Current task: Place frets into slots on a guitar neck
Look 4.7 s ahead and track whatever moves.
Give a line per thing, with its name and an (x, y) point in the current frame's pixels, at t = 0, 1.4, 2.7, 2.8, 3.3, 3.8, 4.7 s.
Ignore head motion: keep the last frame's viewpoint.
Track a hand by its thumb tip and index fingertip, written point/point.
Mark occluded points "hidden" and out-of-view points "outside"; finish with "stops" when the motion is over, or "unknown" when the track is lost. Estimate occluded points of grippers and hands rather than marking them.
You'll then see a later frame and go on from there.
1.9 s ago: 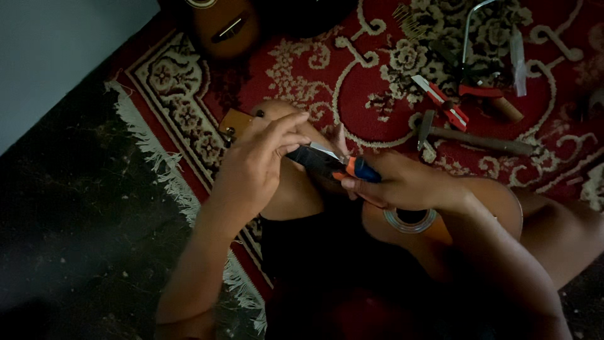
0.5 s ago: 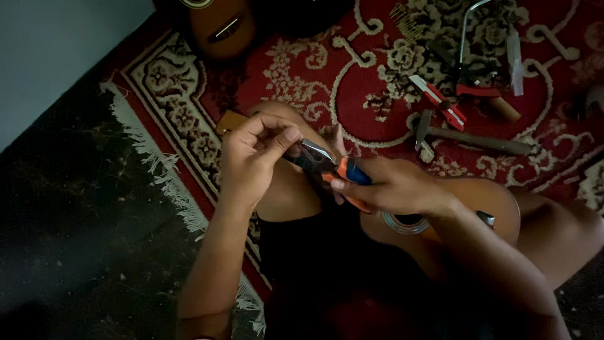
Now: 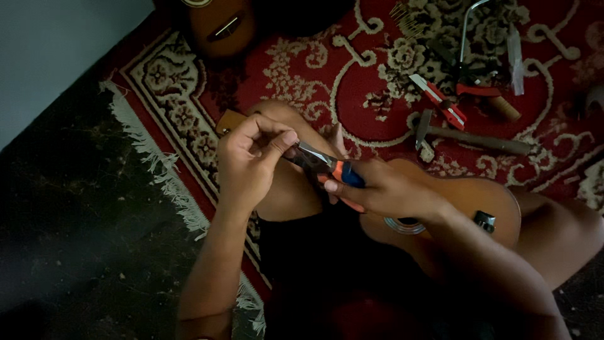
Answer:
small orange-brown guitar: (387, 202) (386, 193) (374, 185) (374, 185) (372, 191) (377, 182) (377, 185)
orange and blue pliers: (334, 173) (329, 169) hidden hidden (396, 132) stops
left hand: (296, 132)/(291, 136) (287, 131)/(284, 131) (288, 136)/(287, 121) (287, 141)/(286, 123) (297, 144)/(292, 128) (295, 145)/(293, 128) (294, 151)/(290, 135)
right hand: (324, 190)/(355, 209) (328, 187)/(324, 169) (404, 131)/(416, 137) (407, 133)/(419, 140) (311, 148)/(306, 121) (294, 158)/(297, 134) (290, 160)/(300, 139)

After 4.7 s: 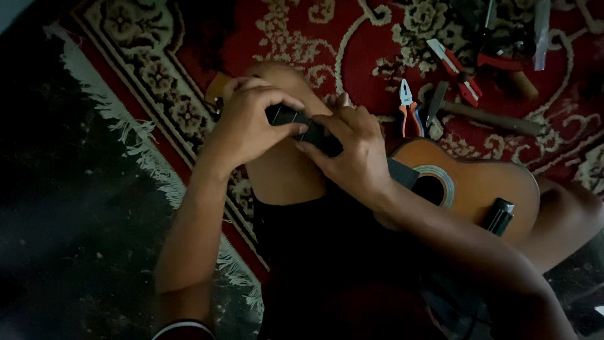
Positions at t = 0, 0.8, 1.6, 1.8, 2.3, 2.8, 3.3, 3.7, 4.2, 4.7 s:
small orange-brown guitar: (401, 175) (400, 176) (400, 177) (400, 177) (397, 177) (386, 182) stops
wooden-handled hammer: (479, 115) (479, 115) (479, 115) (481, 112) (451, 58) (362, 128) (365, 134) (359, 133) (349, 151) (345, 156)
left hand: (304, 131)/(299, 111) (304, 129)/(301, 108) (303, 137)/(301, 109) (306, 136)/(302, 110) (305, 136)/(302, 108) (306, 138)/(300, 108) (304, 137)/(301, 109) (304, 136)/(301, 112) (300, 150)/(304, 115) (290, 137)/(308, 123)
right hand: (299, 141)/(313, 118) (302, 141)/(314, 119) (508, 62)/(519, 64) (453, 114)/(456, 92) (428, 60)/(445, 56) (331, 130)/(355, 125) (342, 135)/(355, 129) (330, 133)/(345, 122) (323, 146)/(337, 133) (326, 152)/(339, 153)

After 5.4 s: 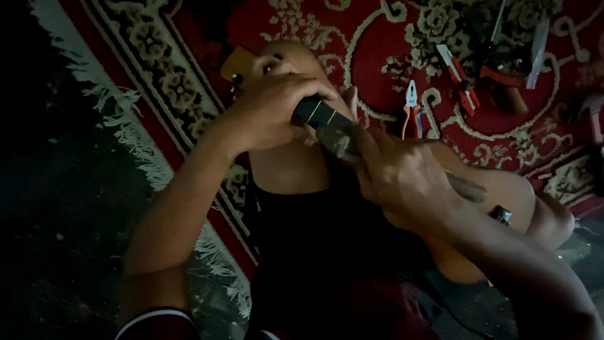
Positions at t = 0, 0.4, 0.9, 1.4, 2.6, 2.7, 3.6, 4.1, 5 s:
small orange-brown guitar: (404, 184) (404, 184) (405, 184) (410, 185) (407, 186) (406, 186) (410, 184) (410, 179) (419, 177)
wooden-handled hammer: (392, 161) (401, 150) (398, 145) (414, 148) (407, 152) (404, 152) (392, 154) (447, 105) (461, 130)
left hand: (309, 135)/(340, 106) (326, 134)/(334, 95) (324, 131)/(334, 99) (333, 109)/(334, 109) (330, 131)/(333, 112) (327, 130)/(335, 111) (319, 137)/(334, 118) (330, 128)/(332, 110) (346, 98)/(341, 102)
right hand: (359, 157)/(356, 133) (361, 143)/(377, 133) (357, 135)/(372, 128) (374, 140)/(387, 129) (370, 148)/(382, 132) (366, 147)/(376, 126) (353, 145)/(363, 135) (416, 95)/(429, 101) (444, 117)/(439, 111)

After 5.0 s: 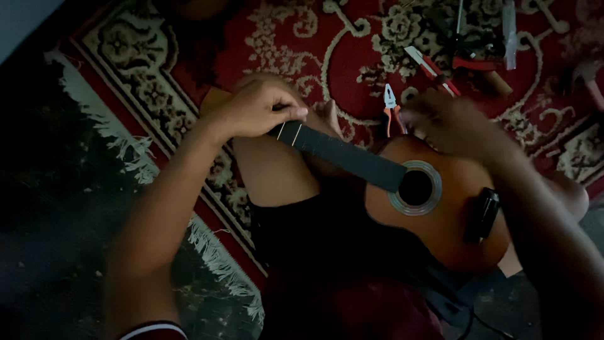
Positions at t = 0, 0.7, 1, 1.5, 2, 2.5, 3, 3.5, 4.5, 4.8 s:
small orange-brown guitar: (388, 175) (392, 178) (395, 171) (394, 155) (395, 141) (395, 118) (395, 127) (408, 153) (422, 178) (421, 181)
thin metal fret wire: hidden hidden hidden hidden hidden hidden outside (361, 10) (340, 152) (336, 158)
left hand: (306, 115)/(305, 119) (252, 151)/(284, 165) (248, 117)/(293, 89) (262, 89)/(293, 99) (270, 83)/(298, 93) (275, 76)/(304, 81) (270, 77)/(302, 86) (271, 96)/(300, 107) (321, 168)/(318, 174) (336, 168)/(330, 160)
right hand: (407, 116)/(406, 111) (360, 183)/(371, 159) (364, 176)/(381, 146) (361, 158)/(372, 132) outside outside outside (352, 21)/outside (334, 162)/(343, 139) (335, 168)/(337, 152)

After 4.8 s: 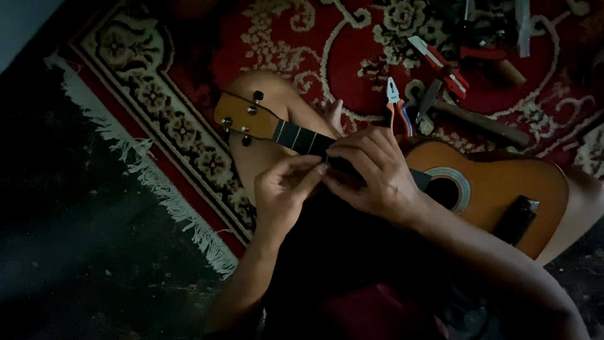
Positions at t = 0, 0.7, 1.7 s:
left hand: (327, 169)/(321, 160) (308, 160)/(306, 158) (329, 148)/(309, 171)
right hand: (325, 169)/(326, 153) (327, 158)/(335, 139) (319, 155)/(327, 138)

